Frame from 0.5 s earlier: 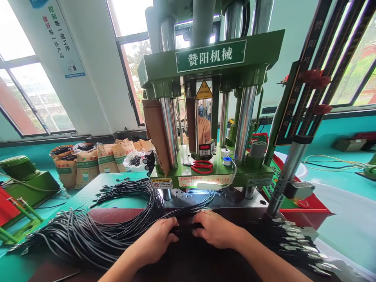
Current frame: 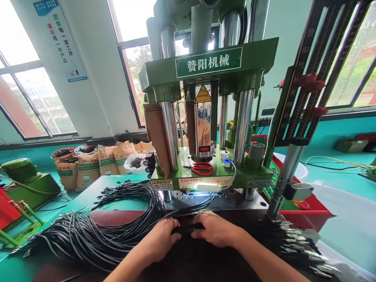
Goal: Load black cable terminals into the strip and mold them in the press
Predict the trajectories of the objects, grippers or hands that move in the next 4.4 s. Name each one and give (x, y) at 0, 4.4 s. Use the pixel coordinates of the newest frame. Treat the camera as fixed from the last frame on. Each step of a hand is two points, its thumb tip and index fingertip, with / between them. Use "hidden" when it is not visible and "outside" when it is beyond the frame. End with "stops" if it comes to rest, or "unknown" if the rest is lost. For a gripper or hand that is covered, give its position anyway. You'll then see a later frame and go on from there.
dark metal terminal strip: (186, 230) (254, 248)
left hand: (179, 236)/(181, 234) outside
right hand: (193, 233)/(192, 228) (274, 260)/(255, 252)

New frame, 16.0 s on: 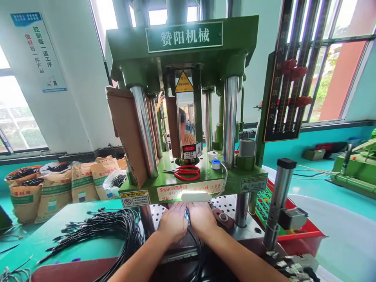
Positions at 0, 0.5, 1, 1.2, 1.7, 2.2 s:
bunch of black cables with metal terminals: (196, 239) (195, 238) (197, 251) (197, 236) (201, 241) (200, 237)
left hand: (185, 217)/(188, 205) (184, 215)/(188, 205) (184, 216)/(187, 203) (186, 214)/(189, 203) (202, 212)/(202, 204) (192, 210)/(194, 205)
right hand: (188, 209)/(188, 206) (190, 208)/(191, 204) (185, 210)/(188, 207) (196, 206)/(197, 204) (204, 209)/(200, 204) (201, 206)/(199, 203)

